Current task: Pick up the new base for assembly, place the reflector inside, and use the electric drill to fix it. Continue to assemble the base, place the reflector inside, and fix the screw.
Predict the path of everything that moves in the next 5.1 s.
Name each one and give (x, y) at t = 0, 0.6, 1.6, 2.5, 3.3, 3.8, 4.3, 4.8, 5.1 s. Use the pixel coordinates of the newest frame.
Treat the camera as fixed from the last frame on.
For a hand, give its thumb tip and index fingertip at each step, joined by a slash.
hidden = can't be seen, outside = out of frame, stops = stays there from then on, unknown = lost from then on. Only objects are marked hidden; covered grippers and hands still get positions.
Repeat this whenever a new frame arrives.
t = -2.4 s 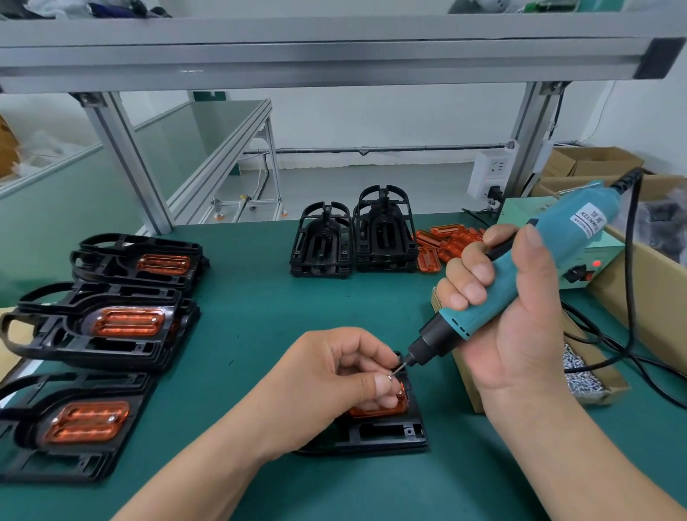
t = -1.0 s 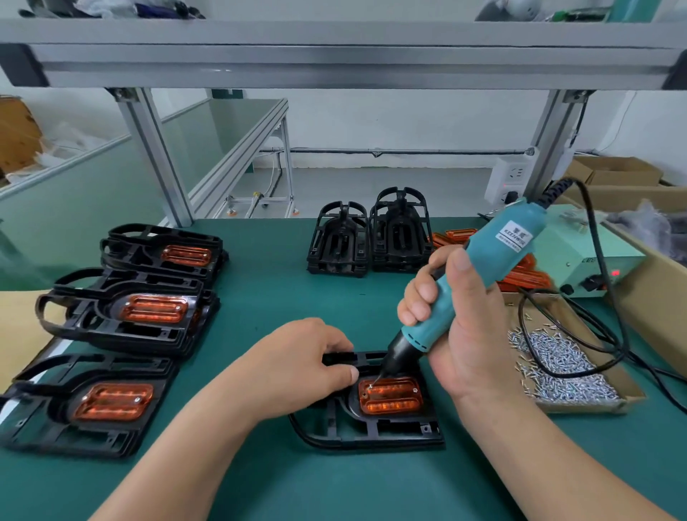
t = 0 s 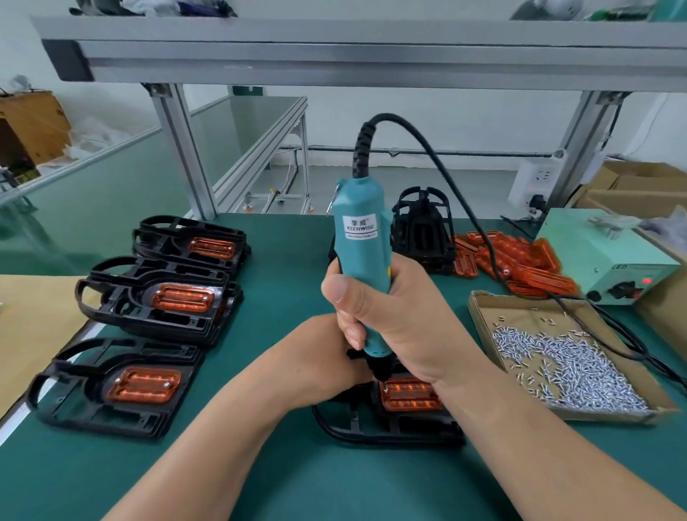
teal electric screwdriver: (367, 269) (389, 269) (567, 277) (566, 286) stops
black plastic base with orange reflector: (386, 406) (389, 405) (395, 398) (307, 391) (122, 388) (127, 384) (113, 373) stops
left hand: (371, 367)/(361, 366) (373, 365)/(353, 358) (410, 385)/(394, 321) (327, 435)/(339, 324) (110, 439)/(140, 391) (105, 437)/(137, 396) (303, 283)/(304, 274) (333, 237)/(322, 240) (328, 244)/(325, 252)
right hand: (328, 280)/(344, 297) (343, 279)/(360, 294) (601, 228)/(558, 246) (595, 240)/(555, 257) (594, 241)/(553, 257) (599, 239)/(554, 256) (591, 238)/(548, 254) (581, 244)/(544, 257) (584, 243)/(547, 256)

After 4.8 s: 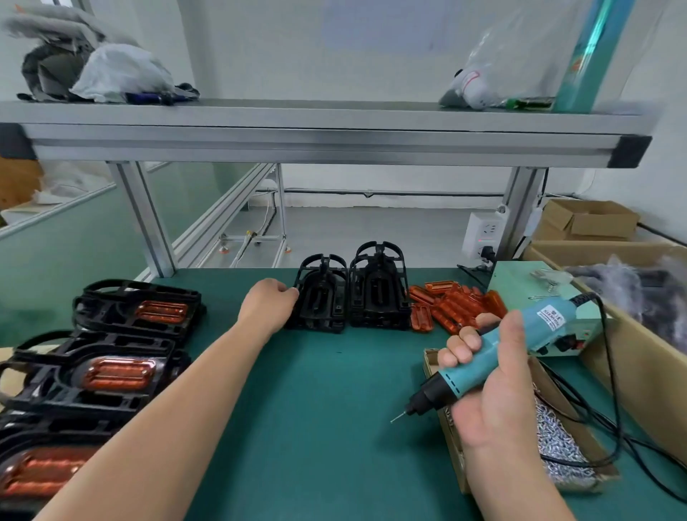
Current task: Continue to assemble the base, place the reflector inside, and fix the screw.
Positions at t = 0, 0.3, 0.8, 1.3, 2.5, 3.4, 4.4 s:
teal electric screwdriver: (496, 353) (499, 355) (508, 353) (509, 352) (529, 350) (558, 355) (554, 357)
black plastic base: (320, 291) (320, 295) (299, 356) (320, 445) (295, 506) (333, 500) (333, 500)
left hand: (289, 295)/(276, 300) (285, 302)/(282, 310) (257, 360)/(258, 358) (278, 448)/(276, 441) (301, 463)/(319, 423) (424, 327)/(428, 324) (448, 318)/(449, 318)
right hand: (509, 310)/(480, 322) (513, 310)/(482, 321) (524, 307)/(494, 319) (524, 306)/(494, 320) (547, 308)/(520, 321) (585, 314)/(555, 324) (572, 321)/(551, 326)

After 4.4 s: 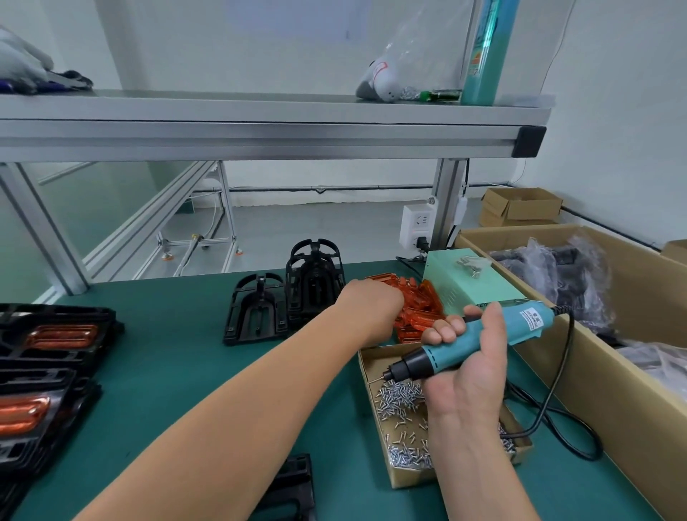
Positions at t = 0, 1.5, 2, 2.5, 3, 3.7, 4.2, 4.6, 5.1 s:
teal electric screwdriver: (472, 342) (432, 341) (428, 343) stops
left hand: (382, 311)/(383, 312) outside/(268, 516) outside/(270, 518) outside/(280, 506) outside (241, 488)/(260, 462) (232, 473)/(270, 436) (233, 484)/(261, 432) (260, 518)/(248, 507)
right hand: (487, 306)/(468, 312) (432, 299)/(415, 312) (430, 300)/(411, 312) (431, 298)/(411, 312) (430, 300)/(412, 313) stops

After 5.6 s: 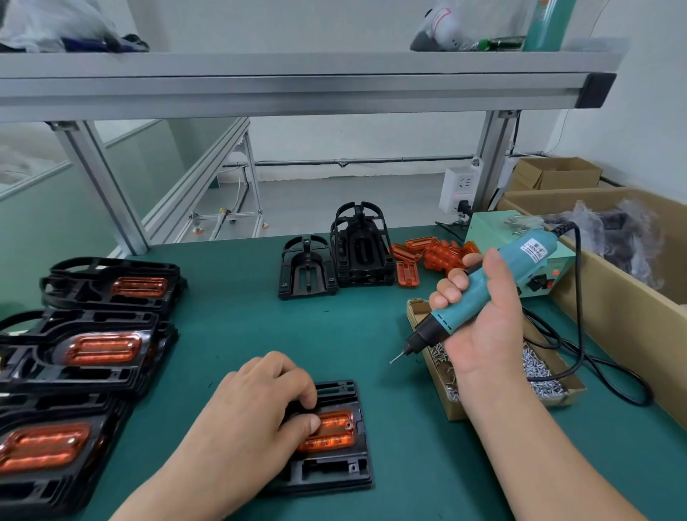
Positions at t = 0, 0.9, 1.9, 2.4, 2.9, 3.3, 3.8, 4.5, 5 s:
teal electric screwdriver: (483, 291) (481, 291) (525, 285) (552, 283) (580, 284) (588, 284) (583, 283) (497, 285) (505, 283)
black plastic base: (306, 446) (305, 459) (326, 471) (326, 464) (341, 469) stops
orange reflector: (325, 431) (328, 443) (348, 451) (347, 452) (356, 462) stops
small silver screw: hidden hidden hidden hidden hidden hidden hidden (350, 361) (363, 372)
left hand: (320, 417)/(312, 406) (340, 418)/(316, 397) (380, 416)/(338, 399) (339, 434)/(346, 407) (402, 366)/(405, 363) (477, 386)/(475, 374) (468, 365)/(471, 369) (356, 357)/(356, 361) (363, 388)/(364, 370)
right hand: (483, 251)/(465, 264) (479, 251)/(464, 265) (533, 245)/(513, 257) (564, 247)/(543, 257) (594, 248)/(571, 258) (606, 249)/(581, 260) (599, 249)/(575, 260) (509, 241)/(480, 256) (524, 240)/(490, 251)

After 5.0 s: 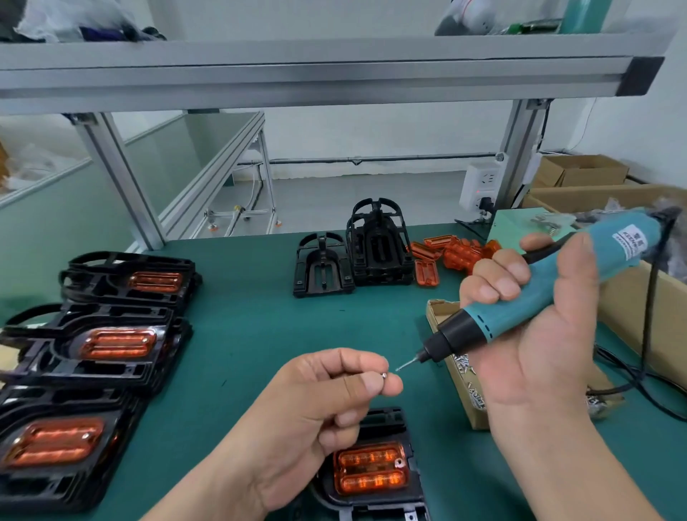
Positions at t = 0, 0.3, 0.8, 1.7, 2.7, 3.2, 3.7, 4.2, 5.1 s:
teal electric screwdriver: (542, 285) (537, 287) (530, 288) (509, 297) (457, 306) (437, 314) (414, 327) (410, 325) (436, 334)
black plastic base: (354, 473) (354, 473) (354, 473) (354, 473) (348, 484) stops
small silver screw: (384, 376) (388, 378) (388, 379) (388, 384) (403, 455) (400, 461) (399, 464) hidden hidden
left hand: (385, 393)/(386, 374) (389, 399)/(388, 381) (392, 402)/(389, 383) (365, 367)/(371, 339) (383, 449)/(353, 401) (382, 446)/(350, 401) stops
right hand: (565, 237)/(527, 249) (557, 237)/(520, 250) (546, 240)/(512, 253) (523, 245)/(492, 264) (433, 282)/(412, 294) (406, 304)/(394, 314) (377, 349)/(357, 344) (364, 346)/(373, 364) (392, 348)/(372, 342)

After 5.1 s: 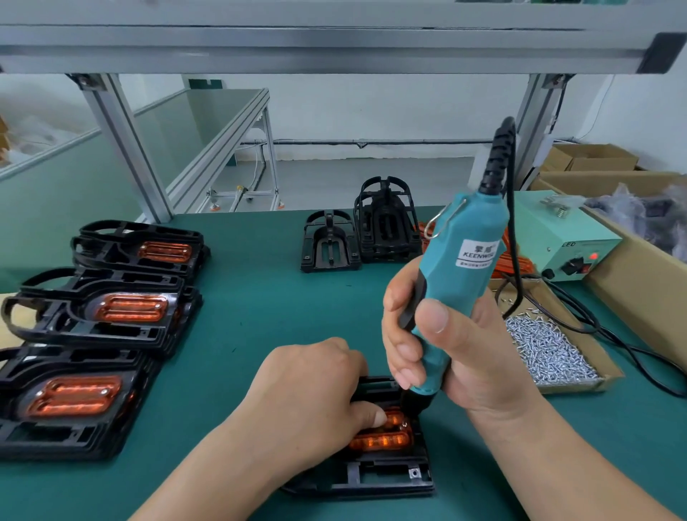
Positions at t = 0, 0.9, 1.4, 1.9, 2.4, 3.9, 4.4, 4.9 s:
teal electric screwdriver: (451, 295) (512, 268) (501, 275) (503, 276) (513, 274) (517, 264) (497, 273) (474, 279)
small silver screw: hidden hidden hidden hidden (377, 354) (390, 354) (387, 350) (367, 388)
left hand: (389, 406)/(361, 371) (310, 305)/(333, 288) (310, 298)/(318, 293) (341, 312)/(346, 321) (371, 354)/(392, 347) (375, 353)/(388, 337) (379, 353)/(394, 322) (339, 379)/(340, 363)
right hand: (409, 306)/(386, 304) (511, 228)/(489, 242) (493, 235)/(479, 248) (496, 236)/(480, 248) (518, 229)/(497, 244) (538, 218)/(496, 231) (520, 225)/(480, 244) (478, 233)/(448, 252)

